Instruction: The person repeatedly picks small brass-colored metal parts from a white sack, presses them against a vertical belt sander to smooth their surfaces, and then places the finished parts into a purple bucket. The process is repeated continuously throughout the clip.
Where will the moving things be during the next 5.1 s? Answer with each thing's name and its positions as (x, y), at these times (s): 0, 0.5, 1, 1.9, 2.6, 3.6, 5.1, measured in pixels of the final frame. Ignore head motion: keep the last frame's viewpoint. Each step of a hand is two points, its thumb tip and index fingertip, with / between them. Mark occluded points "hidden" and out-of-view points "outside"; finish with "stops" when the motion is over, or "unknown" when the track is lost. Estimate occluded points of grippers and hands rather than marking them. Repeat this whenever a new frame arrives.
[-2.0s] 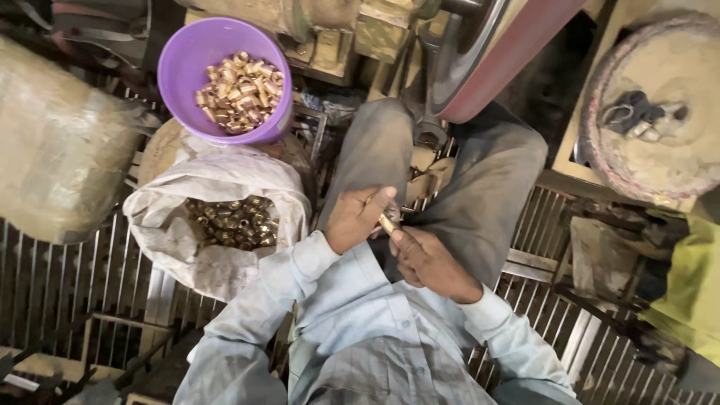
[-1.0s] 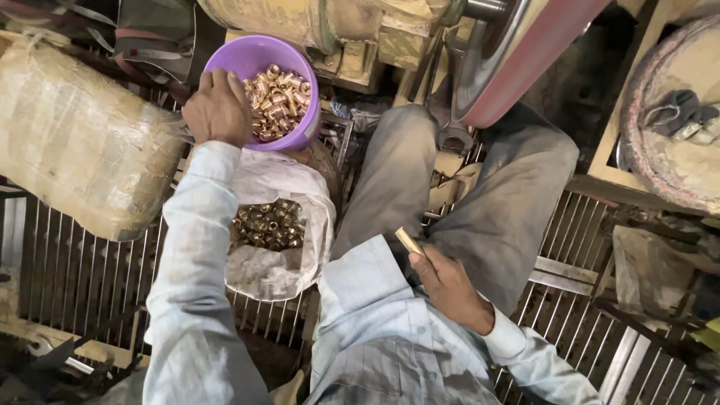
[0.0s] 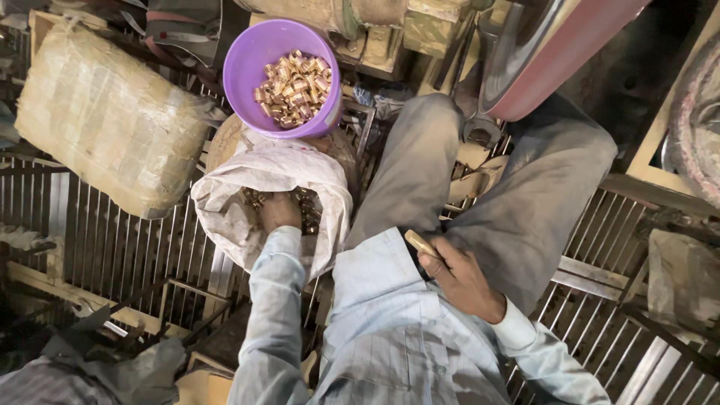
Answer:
brass holding rod: (422, 245) (421, 246) (441, 231) (450, 241) (457, 237) (461, 239) (515, 143)
yellow and red cloth pad: hidden hidden (357, 240) (405, 233) (412, 227) (445, 220) (483, 151)
small brass fitting: hidden hidden (384, 229) (429, 229) (437, 217) (444, 227) (491, 136)
left hand: (291, 197)/(281, 196) (296, 195)/(283, 194) (375, 237)/(377, 225) (424, 231)/(434, 222) (431, 220)/(441, 209) (445, 206)/(441, 212) (490, 147)/(499, 147)
right hand: (423, 257)/(424, 246) (422, 257)/(426, 249) (423, 244)/(430, 238) (448, 251)/(461, 232) (446, 240)/(459, 224) (445, 238)/(447, 222) (517, 148)/(521, 136)

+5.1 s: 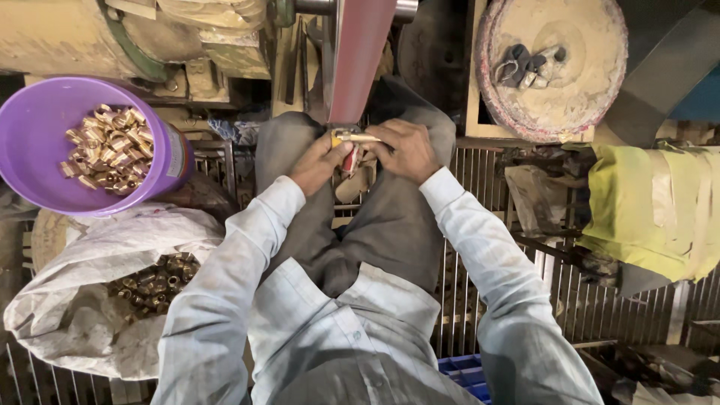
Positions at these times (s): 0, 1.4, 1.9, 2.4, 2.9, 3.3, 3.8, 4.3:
brass holding rod: (367, 138) (360, 148) (374, 163) (362, 131) (362, 129) (359, 134) (363, 181) (359, 133)
yellow and red cloth pad: (343, 151) (338, 164) (337, 169) (339, 145) (339, 144) (340, 148) (338, 187) (340, 147)
small brass fitting: (344, 136) (342, 146) (343, 157) (341, 130) (341, 128) (341, 132) (344, 178) (342, 132)
left hand: (348, 146)/(357, 142) (346, 159)/(349, 152) (345, 171)/(348, 154) (346, 136)/(353, 139) (346, 133)/(352, 136) (346, 135)/(353, 140) (350, 192)/(351, 162) (348, 139)/(357, 139)
right hand: (370, 142)/(369, 130) (367, 148)/(366, 156) (370, 173)/(372, 160) (362, 135)/(364, 122) (361, 132)/(360, 122) (364, 137)/(363, 132) (372, 185)/(376, 170) (368, 141)/(366, 127)

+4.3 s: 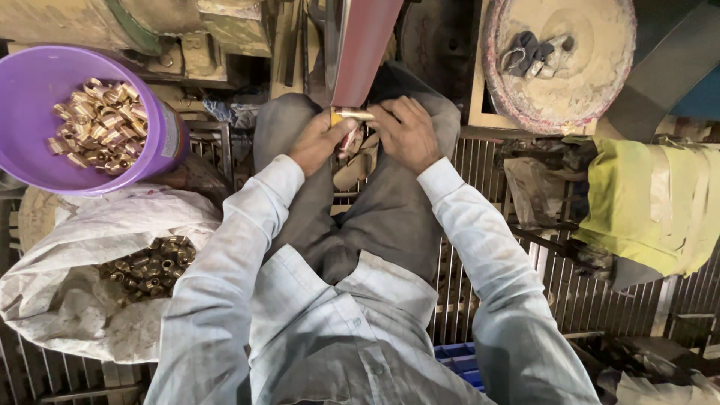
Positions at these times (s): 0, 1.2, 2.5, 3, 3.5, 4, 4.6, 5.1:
brass holding rod: (363, 116) (355, 113) (359, 114) (359, 113) (353, 114) (366, 115) (371, 190) (362, 118)
yellow and red cloth pad: (342, 129) (340, 127) (340, 128) (340, 127) (338, 127) (339, 130) (344, 191) (343, 134)
small brass fitting: (345, 114) (342, 112) (341, 113) (340, 111) (340, 113) (338, 113) (348, 188) (343, 116)
left hand: (352, 122)/(360, 122) (349, 119)/(354, 116) (350, 121)/(358, 120) (349, 119)/(355, 118) (348, 119)/(352, 116) (348, 120)/(354, 117) (352, 200)/(361, 173) (351, 127)/(358, 122)
right hand: (373, 125)/(371, 110) (363, 111)/(374, 124) (364, 121)/(367, 104) (363, 116)/(363, 107) (359, 111)/(365, 125) (359, 104)/(363, 132) (389, 193)/(391, 180) (372, 125)/(372, 108)

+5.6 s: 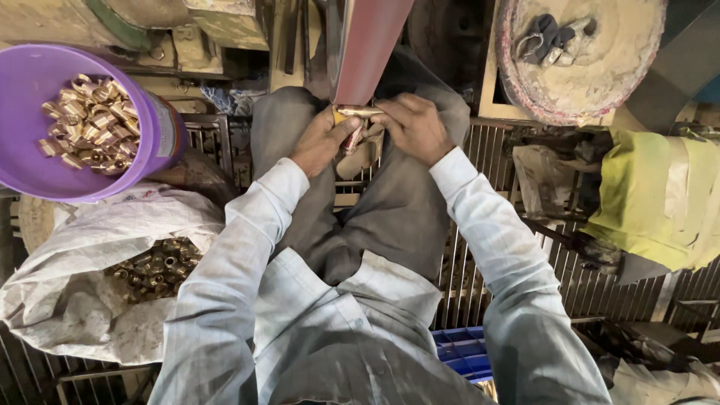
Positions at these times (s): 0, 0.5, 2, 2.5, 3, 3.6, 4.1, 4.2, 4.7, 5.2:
brass holding rod: (367, 113) (377, 116) (337, 240) (345, 240) (347, 240) (343, 244) (342, 269) (353, 266) (373, 254) (375, 246)
yellow and red cloth pad: (347, 128) (346, 131) (92, 172) (167, 262) (168, 270) (168, 279) (283, 276) (304, 279) (338, 267) (300, 229)
small brass fitting: hidden hidden hidden hidden hidden (171, 263) (299, 254) (317, 253) (349, 245) (353, 242)
left hand: (356, 119)/(363, 115) (358, 123)/(363, 121) (81, 159)/(87, 161) (154, 246)/(146, 240) (175, 227)/(160, 240) (183, 264)/(169, 258) (309, 271)/(303, 246) (324, 268)/(324, 243) (355, 258)/(356, 235) (289, 216)/(299, 212)
right hand: (377, 117)/(378, 103) (376, 101)/(381, 129) (339, 252)/(342, 237) (354, 253)/(342, 251) (346, 257)/(346, 240) (343, 259)/(343, 240) (353, 280)/(349, 258) (362, 276)/(362, 254) (375, 266)/(376, 243) (379, 257)/(381, 238)

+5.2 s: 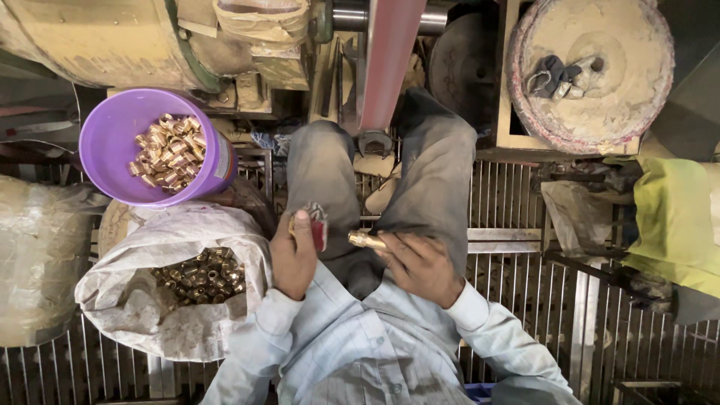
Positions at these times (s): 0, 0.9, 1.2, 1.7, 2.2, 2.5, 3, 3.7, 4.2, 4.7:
brass holding rod: (376, 243) (376, 245) (382, 236) (392, 236) (390, 184) (391, 161) (390, 150) (388, 135) stops
yellow and red cloth pad: (312, 228) (355, 227) (356, 235) (360, 231) (370, 195) (371, 174) (371, 162) (370, 149) (369, 146) (371, 153)
small brass fitting: (357, 239) (359, 239) (357, 228) (370, 231) (372, 184) (374, 161) (374, 148) (373, 134) stops
left hand: (302, 214)/(313, 215) (346, 219)/(348, 230) (344, 220)/(356, 233) (367, 250)/(366, 221) (375, 195)/(382, 194) (376, 170)/(382, 163) (377, 155)/(385, 159) (376, 140)/(389, 142) (376, 138)/(386, 143) (380, 145)/(385, 156)
right hand: (381, 254)/(381, 234) (364, 252)/(361, 235) (373, 245)/(373, 229) (392, 250)/(400, 229) (398, 195)/(397, 178) (398, 169)/(397, 155) (402, 158)/(398, 141) (395, 143)/(393, 131) (391, 137)/(383, 129) (391, 144)/(389, 140)

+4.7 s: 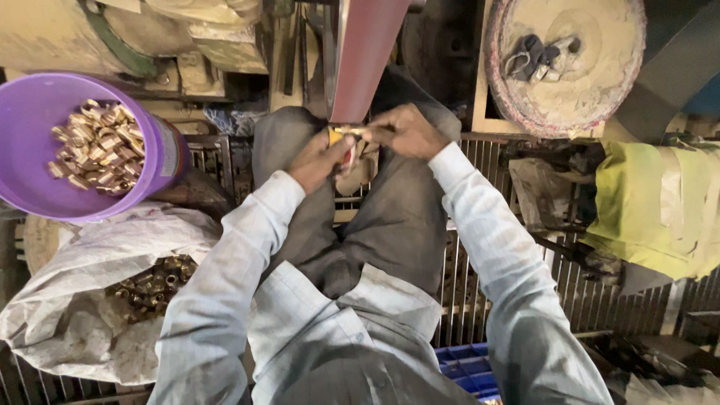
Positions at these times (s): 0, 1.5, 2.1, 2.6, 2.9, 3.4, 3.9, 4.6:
brass holding rod: (360, 132) (374, 186) (361, 134) (364, 130) (365, 131) (369, 167) (361, 136) (363, 129)
yellow and red cloth pad: (342, 146) (344, 193) (342, 147) (342, 146) (342, 146) (345, 180) (341, 149) (341, 146)
small brass fitting: (343, 130) (350, 181) (343, 132) (346, 130) (346, 130) (346, 165) (342, 133) (344, 130)
left hand: (353, 138)/(357, 149) (355, 200)/(349, 164) (354, 139)/(366, 138) (354, 137)/(362, 136) (352, 137)/(358, 139) (356, 179)/(353, 155) (351, 144)/(359, 140) (351, 138)/(358, 135)
right hand: (365, 139)/(362, 132) (381, 198)/(384, 177) (367, 140)/(369, 126) (366, 135)/(367, 125) (365, 136)/(365, 125) (378, 179)/(379, 161) (373, 144)/(368, 128) (369, 135)/(367, 121)

